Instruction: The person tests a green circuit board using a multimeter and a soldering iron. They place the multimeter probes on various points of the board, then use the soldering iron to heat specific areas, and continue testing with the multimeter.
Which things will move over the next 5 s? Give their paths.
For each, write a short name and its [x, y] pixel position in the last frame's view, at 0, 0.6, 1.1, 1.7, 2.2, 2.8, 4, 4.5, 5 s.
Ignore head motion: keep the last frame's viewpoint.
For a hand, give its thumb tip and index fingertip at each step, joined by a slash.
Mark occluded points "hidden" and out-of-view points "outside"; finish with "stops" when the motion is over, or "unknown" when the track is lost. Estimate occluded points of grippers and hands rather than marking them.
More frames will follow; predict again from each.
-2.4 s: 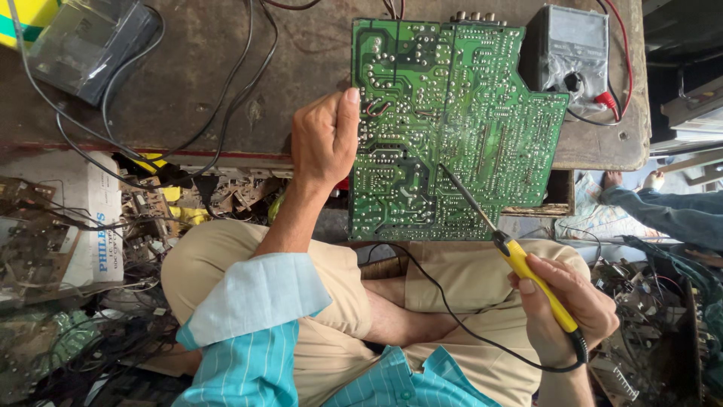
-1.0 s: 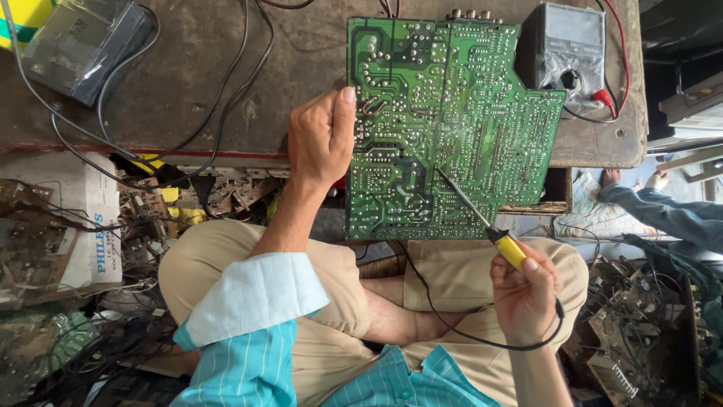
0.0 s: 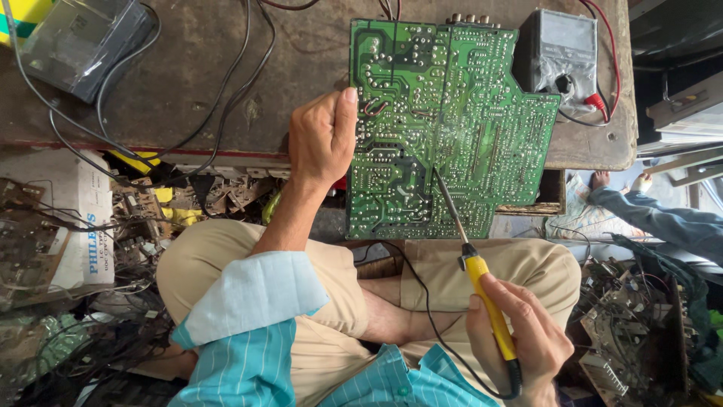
yellow soldering iron: [476, 269] [518, 266] [511, 246] [511, 235] [505, 239] [512, 261] [492, 257] [570, 266] [658, 269]
right hand: [480, 296]/[493, 275] [529, 285]/[532, 270] [538, 264]/[531, 249] [541, 249]/[529, 234] [533, 251]/[517, 240] [535, 283]/[529, 266] [515, 277]/[508, 259] [586, 289]/[576, 279] [668, 323]/[671, 286]

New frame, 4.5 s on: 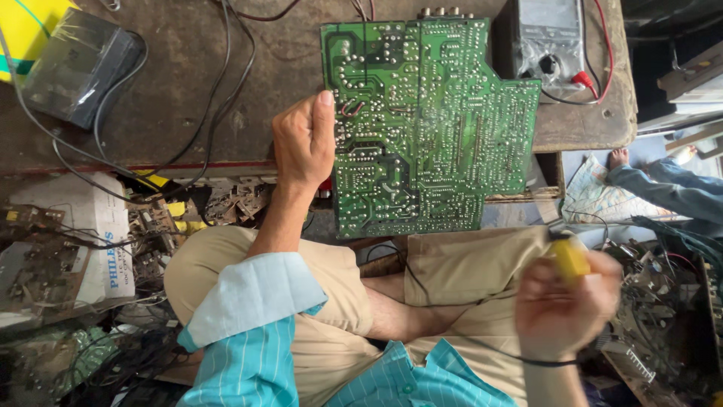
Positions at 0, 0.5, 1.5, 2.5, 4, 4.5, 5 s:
yellow soldering iron: [568, 256] [662, 253] hidden hidden hidden hidden hidden
red multimeter probe: hidden hidden outside outside [496, 399] [559, 307] [535, 304]
black multimeter probe: hidden hidden outside outside outside [575, 297] [501, 309]
left hand: [323, 95]/[324, 129] [322, 90]/[317, 126] [302, 73]/[316, 108] [298, 73]/[312, 104] [502, 392]/[503, 338] [600, 322]/[589, 285] [496, 290]/[504, 274]
right hand: [586, 278]/[576, 269] [674, 309]/[677, 271] [425, 188]/[420, 184] outside outside/[527, 390] [544, 330]/[563, 291] [541, 304]/[549, 282]

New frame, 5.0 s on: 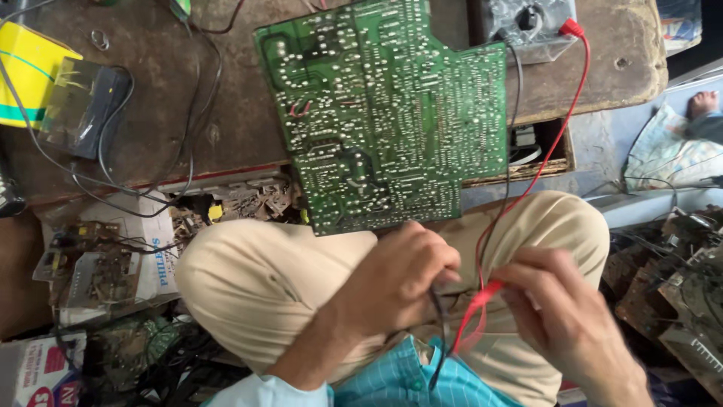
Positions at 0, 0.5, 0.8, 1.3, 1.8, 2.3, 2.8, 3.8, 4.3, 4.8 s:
red multimeter probe: [485, 295] [436, 261] [408, 207] [406, 186] [417, 173] [409, 168] [400, 164] [401, 167] [398, 164] [400, 159]
black multimeter probe: [436, 301] [260, 166] [284, 157] [291, 145] [281, 146] [279, 130] [284, 131] stops
left hand: [446, 280]/[449, 264] [276, 155]/[291, 116] [320, 140]/[307, 125] [337, 134]/[321, 121] [332, 124]/[322, 114] [339, 114]/[328, 104] [343, 117]/[332, 107] stops
right hand: [512, 294]/[515, 269] [463, 247]/[482, 227] [429, 193]/[434, 184] [427, 178]/[424, 171] [441, 161]/[441, 154] [439, 160]/[438, 152] [434, 158]/[429, 150] [430, 158]/[426, 152] [423, 160]/[419, 152] [429, 156]/[427, 148]

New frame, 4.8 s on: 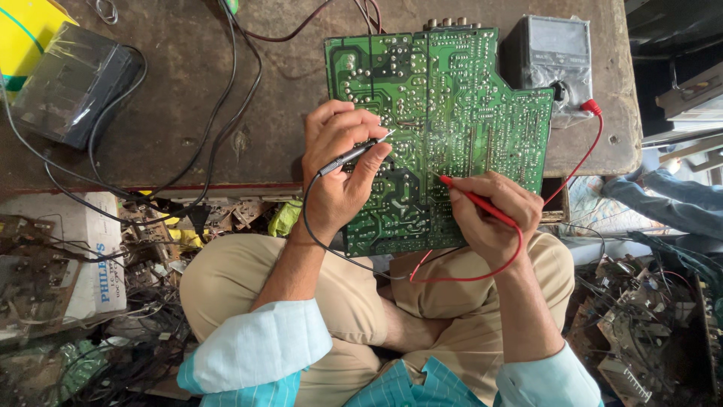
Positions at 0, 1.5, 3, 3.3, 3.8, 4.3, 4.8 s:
red multimeter probe: [469, 196] [480, 214] [482, 204] [483, 210] [479, 204] stops
right hand: [459, 190]/[461, 183] [476, 211]/[474, 205] [471, 198]/[472, 194] stops

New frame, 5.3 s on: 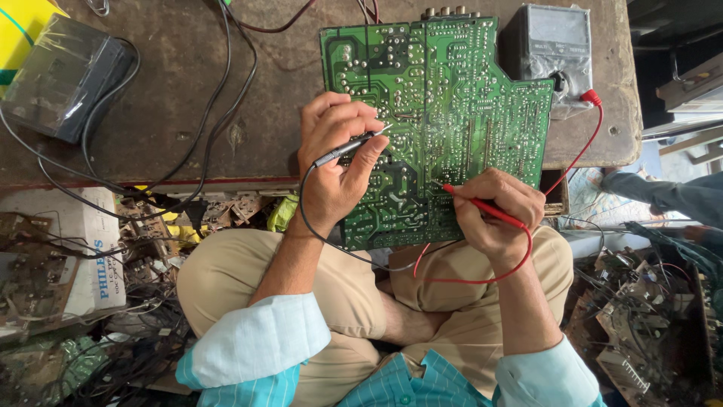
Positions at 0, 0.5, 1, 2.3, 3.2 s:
red multimeter probe: [473, 201] [474, 203] [475, 203] [488, 219] [468, 213]
right hand: [461, 190]/[462, 187] [461, 194]/[461, 190] [460, 191]/[461, 186] [472, 206]/[481, 198] [457, 202]/[457, 198]

